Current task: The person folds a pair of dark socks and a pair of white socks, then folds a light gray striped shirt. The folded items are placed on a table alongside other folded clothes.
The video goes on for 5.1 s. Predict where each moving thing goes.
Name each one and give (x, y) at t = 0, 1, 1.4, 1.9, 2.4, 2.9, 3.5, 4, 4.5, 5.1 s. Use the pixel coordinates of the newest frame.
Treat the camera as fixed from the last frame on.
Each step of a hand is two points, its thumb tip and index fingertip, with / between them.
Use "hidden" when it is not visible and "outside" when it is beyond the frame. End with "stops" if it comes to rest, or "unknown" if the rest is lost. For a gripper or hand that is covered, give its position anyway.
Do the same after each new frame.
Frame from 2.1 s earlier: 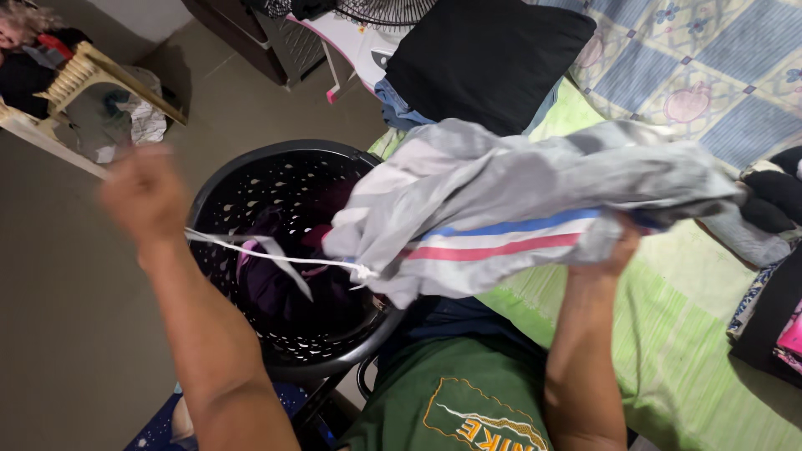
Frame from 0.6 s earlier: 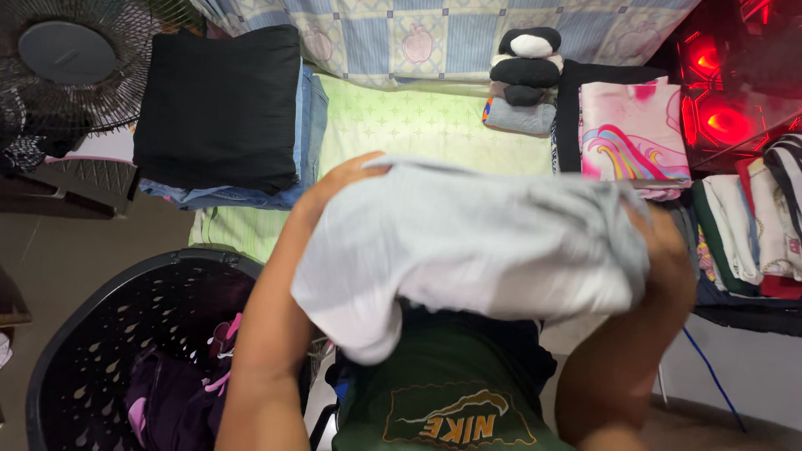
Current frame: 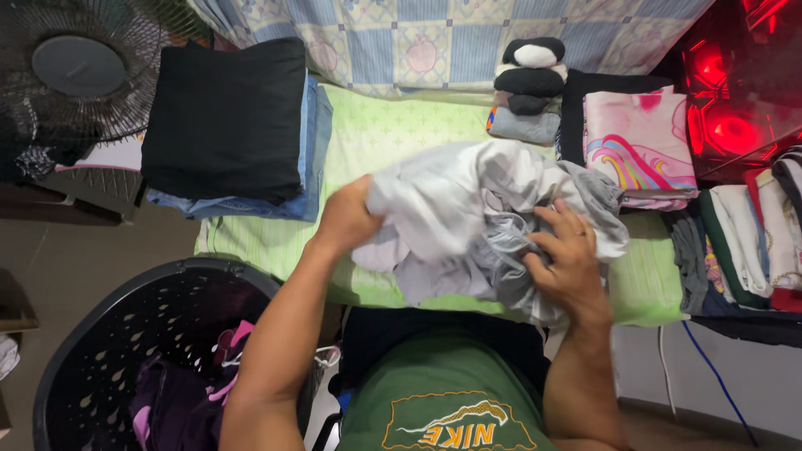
light gray striped garment: (482, 225) (462, 227) (446, 229) (440, 232) (443, 195) (455, 197) (455, 194) (457, 200) (447, 227) (416, 214)
left hand: (387, 209)/(385, 179) (355, 166)/(368, 141) (307, 137)/(327, 124) (289, 106)/(325, 92) (360, 78)/(346, 45) (405, 307)/(440, 289) (338, 202)/(356, 188) (420, 303)/(449, 284) (373, 298)/(390, 291) (256, 248)/(285, 233)
right hand: (530, 258)/(530, 240) (516, 257)/(549, 207) (515, 307)/(518, 254) (524, 129)/(516, 130) (508, 93)/(520, 49) (600, 257)/(620, 209) (597, 276)/(603, 254) (613, 262)/(616, 242) (633, 333)/(623, 308) (541, 232)/(536, 209)

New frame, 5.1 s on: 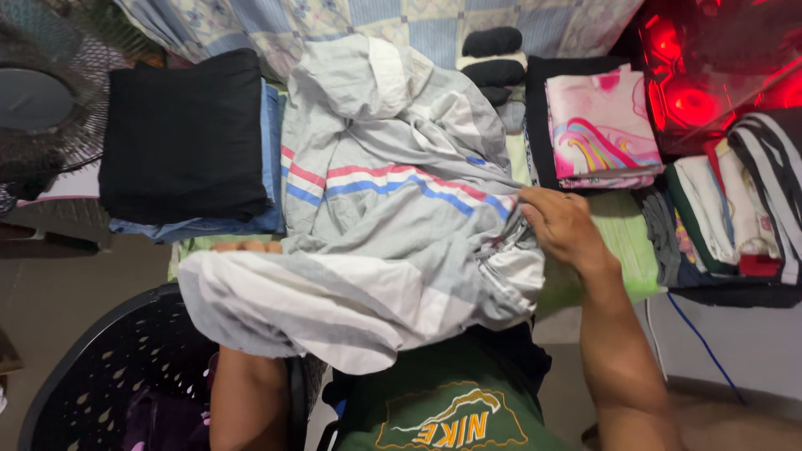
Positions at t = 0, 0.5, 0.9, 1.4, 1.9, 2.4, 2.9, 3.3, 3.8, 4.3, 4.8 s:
light gray striped garment: (395, 213) (390, 182) (392, 181) (394, 168) (401, 185) (399, 178) (398, 193) (393, 215) (421, 239) (442, 271) (414, 171)
left hand: (235, 261)/(262, 243) (227, 163)/(255, 146) (253, 149)/(280, 141) (395, 210)/(404, 194) (391, 235)/(395, 219) (441, 263)/(438, 220) (404, 360)/(402, 343) (417, 383)/(440, 362) (357, 354)/(397, 292) (344, 345)/(359, 331) (294, 180)/(305, 178)
right hand: (522, 221)/(514, 198) (478, 276)/(487, 243) (508, 269)/(511, 261) (451, 202)/(445, 192) (455, 249)/(463, 238) (476, 257)/(472, 236) (459, 289)/(450, 262) (496, 374)/(455, 344) (628, 364)/(594, 336) (499, 190)/(501, 185) (541, 167)/(542, 144)

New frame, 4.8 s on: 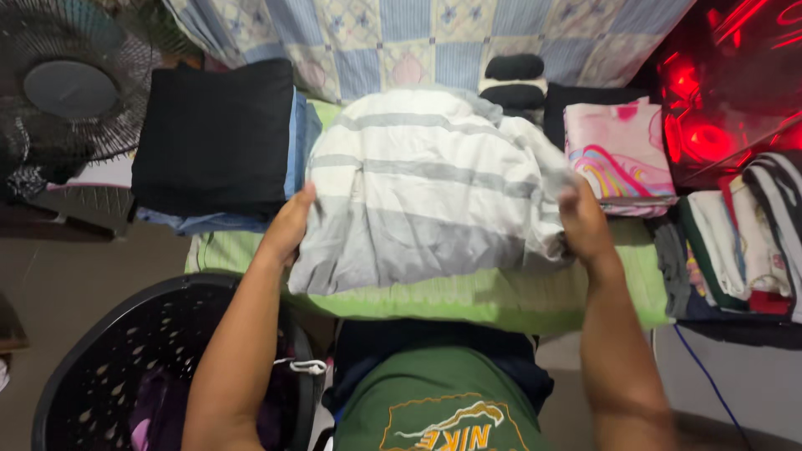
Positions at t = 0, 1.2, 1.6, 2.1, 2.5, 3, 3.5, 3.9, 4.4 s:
light gray striped garment: (432, 194) (463, 235) (448, 235) (442, 238) (444, 237) (450, 233) (441, 220) (477, 263) (466, 243)
left hand: (314, 195)/(324, 193) (401, 304)/(392, 256) (418, 225)/(413, 193) (435, 221)/(413, 181) (420, 195)/(407, 161) (439, 277)/(438, 218) (366, 299)/(390, 258) (343, 267)/(370, 243) (405, 133)/(394, 95)
right hand: (559, 201)/(560, 177) (642, 291)/(642, 255) (574, 232)/(589, 211) (504, 151)/(510, 135) (470, 227)/(478, 184) (566, 289)/(600, 244) (582, 283)/(556, 258) (647, 325)/(641, 279) (593, 229)/(603, 205)

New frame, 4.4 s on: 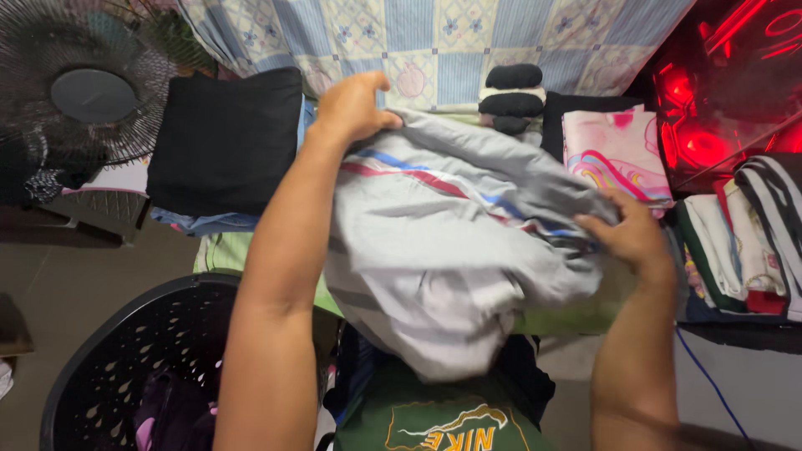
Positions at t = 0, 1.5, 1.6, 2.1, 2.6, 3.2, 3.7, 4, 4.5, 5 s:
light gray striped garment: (457, 232) (458, 210) (462, 207) (459, 201) (456, 197) (452, 191) (462, 235) (473, 244) (457, 237) (463, 237)
left hand: (397, 123)/(385, 86) (412, 224)/(426, 207) (403, 228)/(418, 210) (404, 280)/(424, 255) (436, 238)/(433, 186) (355, 257)/(382, 212) (376, 299)/(398, 263) (404, 232)/(400, 201) (418, 222)/(413, 185) (433, 258)/(436, 229)
right hand: (581, 217)/(591, 195) (412, 320)/(418, 273) (413, 291)/(424, 247) (431, 277)/(433, 246) (463, 246)/(489, 191) (478, 283)/(474, 228) (546, 294)/(526, 264) (584, 223)/(612, 205) (550, 208)/(562, 182) (473, 260)/(473, 232)

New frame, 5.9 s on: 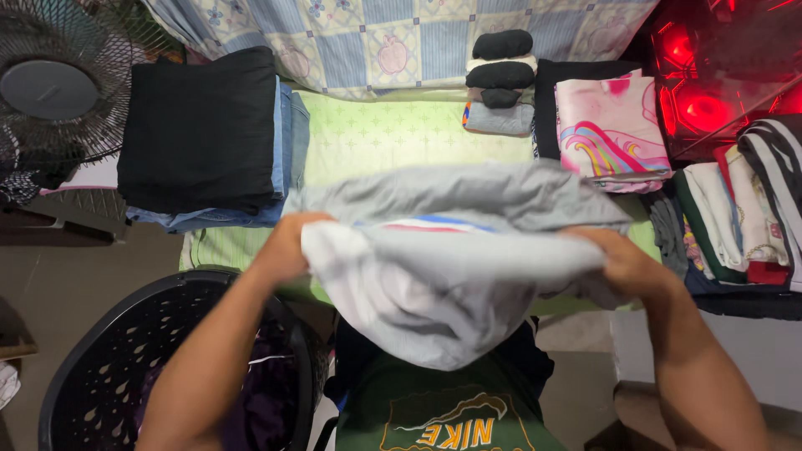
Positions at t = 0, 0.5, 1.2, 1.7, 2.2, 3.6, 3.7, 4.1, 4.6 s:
light gray striped garment: (451, 257) (461, 243) (449, 248) (450, 244) (455, 259) (449, 213) (453, 213) (483, 228) (396, 200)
left hand: (337, 248)/(349, 238) (354, 222)/(360, 206) (429, 251)/(423, 240) (423, 330)/(436, 256) (412, 302)/(439, 262) (414, 287)/(441, 260) (424, 286)/(440, 254) (412, 278)/(429, 261) (346, 255)/(377, 237)
right hand: (573, 260)/(549, 245) (533, 242)/(544, 213) (468, 258)/(475, 224) (445, 318)/(442, 259) (532, 273)/(543, 248) (555, 302)/(540, 293) (570, 299)/(551, 288) (534, 226)/(514, 206) (400, 195)/(412, 159)

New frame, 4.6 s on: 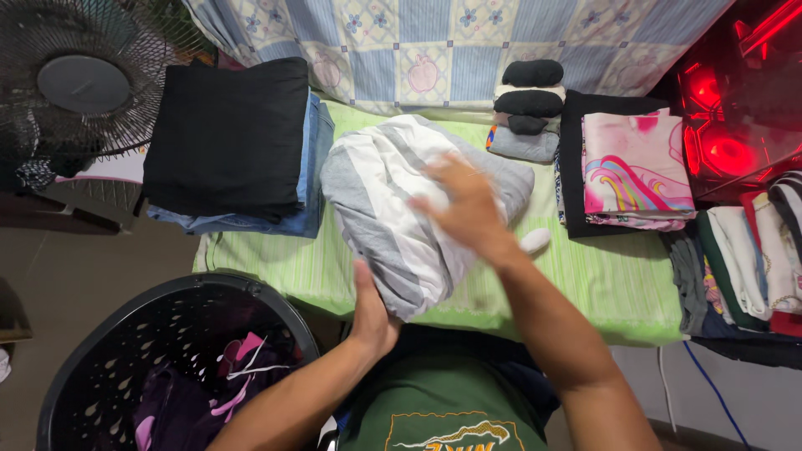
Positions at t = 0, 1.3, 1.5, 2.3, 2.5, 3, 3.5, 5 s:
light gray striped garment: (414, 207) (418, 217) (419, 215) (408, 216) (406, 215) (410, 213) (441, 220) (436, 222)
small rolled white socks: (535, 241) (522, 82) (490, 125) (484, 107) (533, 73) (543, 85) stops
left hand: (362, 259)/(391, 243) (353, 217)/(358, 198) (361, 197)/(356, 179) (339, 193)/(348, 194) (340, 192)/(349, 191) (366, 178)/(366, 174) (384, 245)/(390, 221) (439, 275)/(452, 213)
right hand: (418, 203)/(432, 167) (511, 120)/(530, 104) (472, 181)/(482, 167) (494, 126)/(493, 109) (544, 85)/(537, 67) (443, 171)/(438, 166) (501, 236)/(509, 220) (487, 190)/(481, 187)

